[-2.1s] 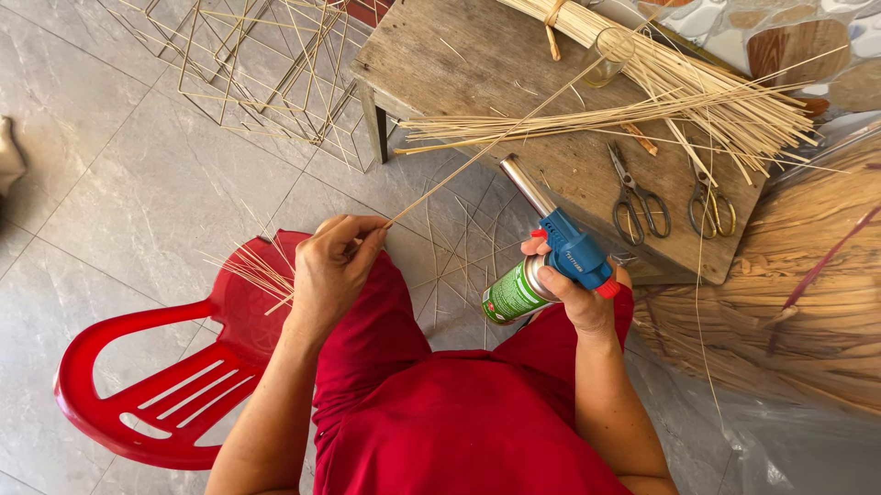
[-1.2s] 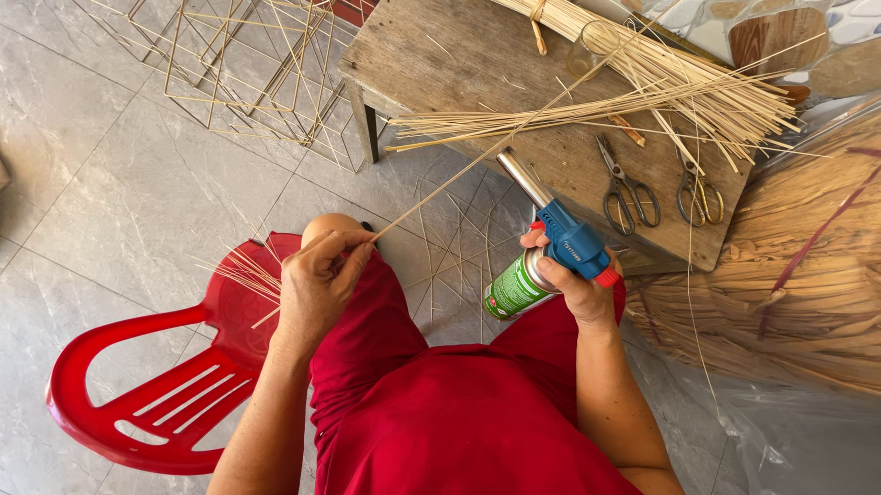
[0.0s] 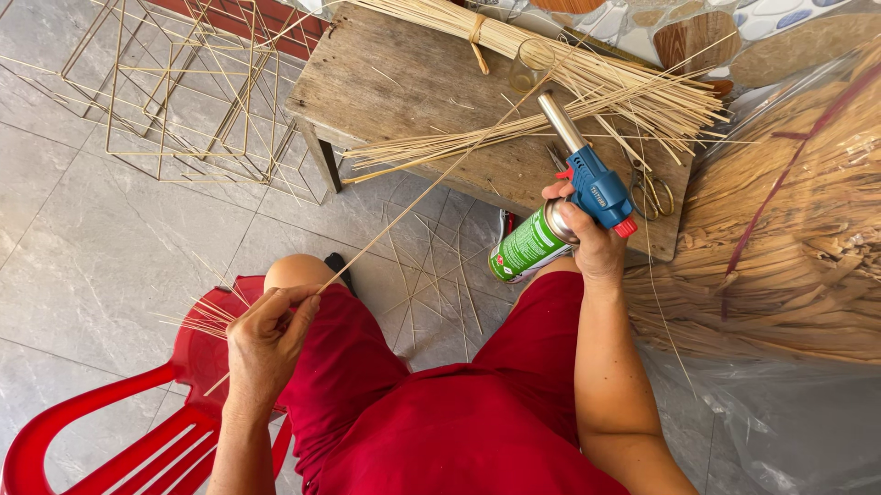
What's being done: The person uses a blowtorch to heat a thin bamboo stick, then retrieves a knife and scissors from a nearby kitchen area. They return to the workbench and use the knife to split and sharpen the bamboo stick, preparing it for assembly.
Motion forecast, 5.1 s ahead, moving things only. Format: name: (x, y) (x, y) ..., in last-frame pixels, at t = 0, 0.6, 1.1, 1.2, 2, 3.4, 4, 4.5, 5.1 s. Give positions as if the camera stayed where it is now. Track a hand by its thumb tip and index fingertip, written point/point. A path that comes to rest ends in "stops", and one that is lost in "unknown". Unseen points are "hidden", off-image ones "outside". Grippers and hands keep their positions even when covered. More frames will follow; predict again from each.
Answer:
blue blowtorch with green gas canister: (567, 210) (591, 175) (544, 236) (529, 248) (460, 241) (487, 285) (478, 291) (459, 245) (487, 302)
thin bamboo stick: (424, 194) (427, 192) (420, 191) (420, 192) (508, 157) (430, 163) (428, 164) (490, 163) (413, 169)
left hand: (316, 300)/(315, 290) (315, 301)/(313, 290) (323, 290)/(320, 282) (328, 284)/(327, 276) (411, 267)/(411, 253) (361, 263)/(366, 261) (367, 263)/(374, 258) (414, 279)/(416, 266) (378, 260)/(376, 254)
right hand: (566, 206)/(570, 190) (593, 165)/(597, 147) (539, 236)/(538, 219) (525, 253)/(522, 235) (456, 246)/(450, 224) (481, 295)/(476, 275) (473, 298)/(464, 278) (453, 250)/(449, 229) (481, 316)/(474, 295)

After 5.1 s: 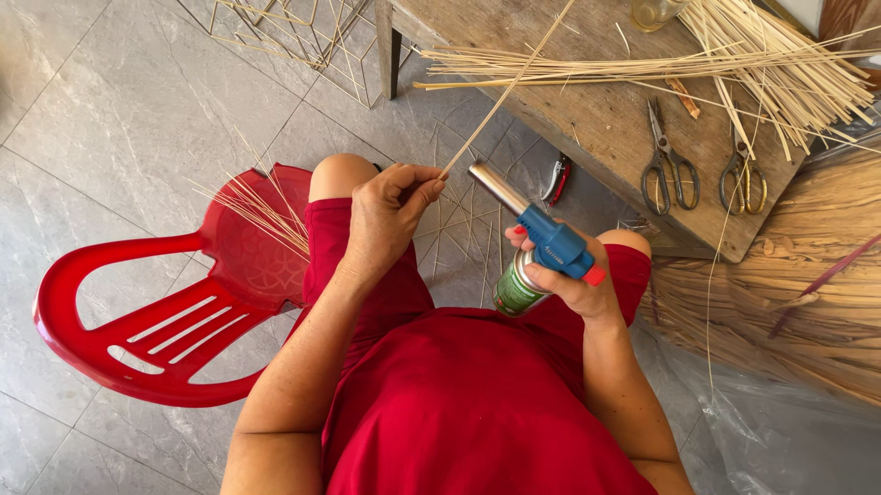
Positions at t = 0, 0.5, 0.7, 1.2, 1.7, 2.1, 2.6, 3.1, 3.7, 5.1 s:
blue blowtorch with green gas canister: (540, 256) (565, 227) (563, 224) (548, 233) (555, 229) (562, 221) (558, 229) (553, 243) (554, 214) (622, 253)
thin bamboo stick: (508, 91) (533, 91) (536, 89) (510, 90) (523, 101) (527, 123) (504, 130) (510, 79) (513, 76) hidden
left hand: (442, 183)/(439, 175) (436, 194)/(436, 184) (429, 195)/(431, 185) (424, 199)/(428, 192) (414, 189)/(414, 179) (396, 185)/(395, 174) (348, 180)/(346, 172) (371, 202)/(361, 197) (377, 206)/(369, 208) outside
right hand: (530, 268)/(529, 245) (559, 231)/(559, 209) (560, 225)/(558, 206) (541, 237)/(540, 217) (549, 233)/(549, 214) (552, 224)/(554, 203) (549, 231)/(549, 212) (543, 248)/(543, 225) (549, 215)/(549, 197) (623, 252)/(627, 229)

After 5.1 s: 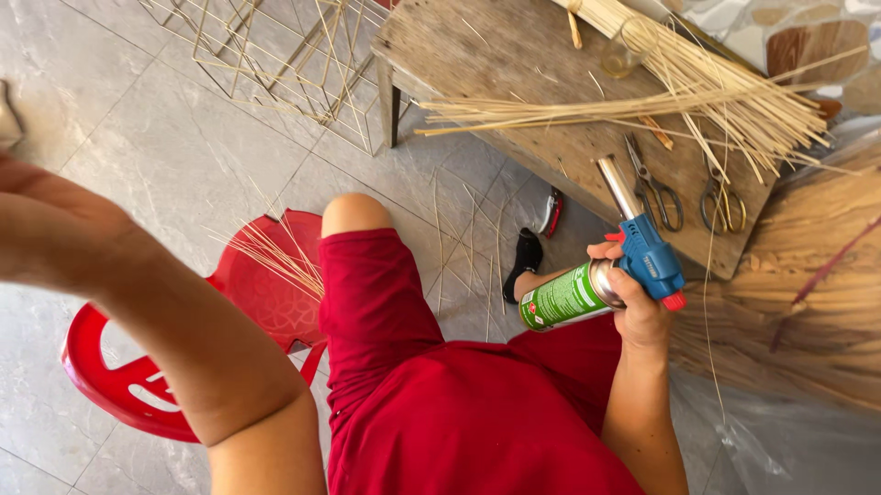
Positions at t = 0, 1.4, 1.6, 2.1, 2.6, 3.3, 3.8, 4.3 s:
blue blowtorch with green gas canister: (614, 275) (580, 246) (587, 253) (574, 252) (554, 240) stops
thin bamboo stick: hidden outside (554, 20) stops
left hand: outside (537, 73)/(525, 67) (548, 92)/(550, 96) (466, 120)/(460, 112) (468, 111)/(465, 108) (475, 98)/(473, 95) (483, 92)/(477, 95) (489, 85)/(484, 87)
right hand: (614, 274)/(616, 253) (576, 244)/(580, 227) (583, 249)/(586, 234) (570, 249)/(573, 233) (547, 235)/(549, 222) (548, 236)/(548, 224) (548, 234)/(548, 222) (549, 231)/(551, 216)

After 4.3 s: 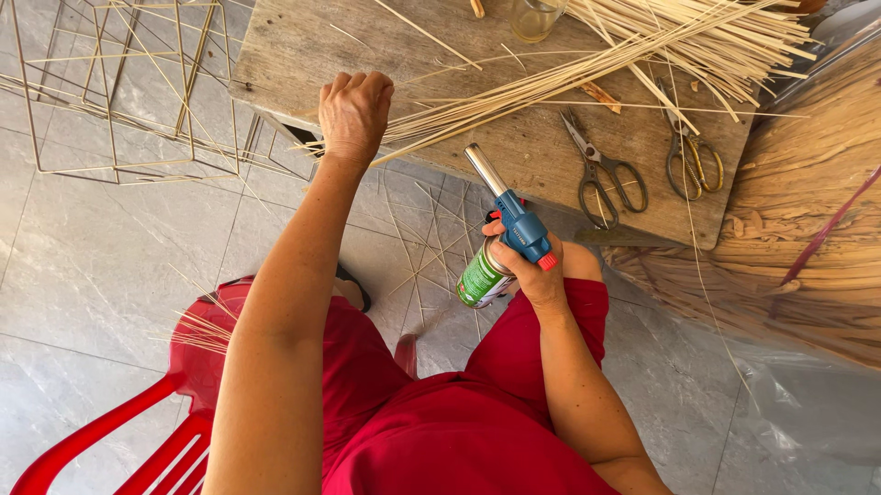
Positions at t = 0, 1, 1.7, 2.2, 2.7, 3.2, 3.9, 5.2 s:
blue blowtorch with green gas canister: (507, 246) (493, 238) (475, 221) (484, 236) (714, 135) (728, 88) (697, 105) (697, 105)
left hand: (392, 86)/(387, 89) (497, 284)/(473, 191) (481, 267)/(449, 173) (484, 271)/(462, 183) (470, 207)/(465, 180) (413, 146)/(414, 137) (389, 130)/(393, 120) (317, 156)/(319, 143)
right hand: (496, 246)/(496, 225) (476, 250)/(484, 220) (514, 236)/(508, 264) (464, 260)/(495, 221) (718, 133)/(743, 119) (734, 74)/(763, 76) (629, 210)/(630, 204) (444, 221)/(444, 227)

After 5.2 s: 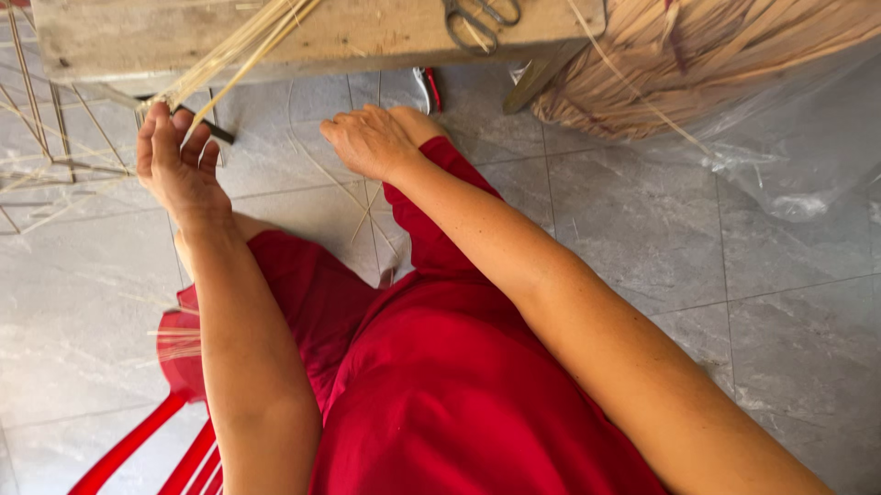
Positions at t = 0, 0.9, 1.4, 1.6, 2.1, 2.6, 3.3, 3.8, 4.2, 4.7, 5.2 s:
dark-handled metal scissors: (475, 14) (475, 14) (475, 14) (475, 14) (475, 14) (475, 14) (475, 14) outside outside (466, 31) (422, 97)
left hand: (154, 106)/(156, 96) (165, 101)/(164, 90) (362, 85)/(353, 83) (340, 101)/(336, 92) (259, 105)/(253, 94) (287, 77)/(271, 51) (267, 97)/(255, 82) (225, 99)/(216, 95) (224, 97)/(217, 93) (234, 128)/(229, 121) (266, 136)/(267, 128)
right hand: (331, 130)/(336, 137) (374, 86)/(373, 85) (370, 95)/(376, 87) (342, 82)/(336, 81) (320, 48)/(318, 55) (337, 42)/(338, 25) outside (456, 0)/outside outside (460, 54)/(457, 8) (412, 125)/(427, 84)

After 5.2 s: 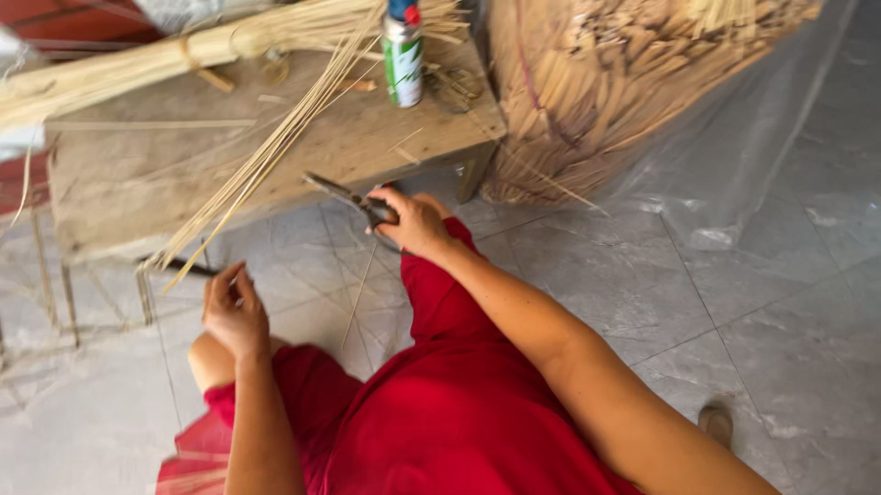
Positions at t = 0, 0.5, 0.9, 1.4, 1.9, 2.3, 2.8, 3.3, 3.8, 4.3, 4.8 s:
dark-handled metal scissors: (369, 209) (358, 193) (357, 204) (387, 255) (595, 125) (851, 335) outside outside outside hidden hidden
left hand: (239, 268)/(240, 262) (243, 187)/(235, 175) (218, 104)/(218, 96) (308, 129)/(318, 117) (462, 13)/(487, 3) outside outside outside outside unknown
right hand: (367, 233)/(373, 198) (353, 227)/(368, 184) (358, 231)/(368, 194) (396, 279)/(401, 245) (533, 150)/(620, 113) (814, 317)/(879, 327) outside outside outside unknown

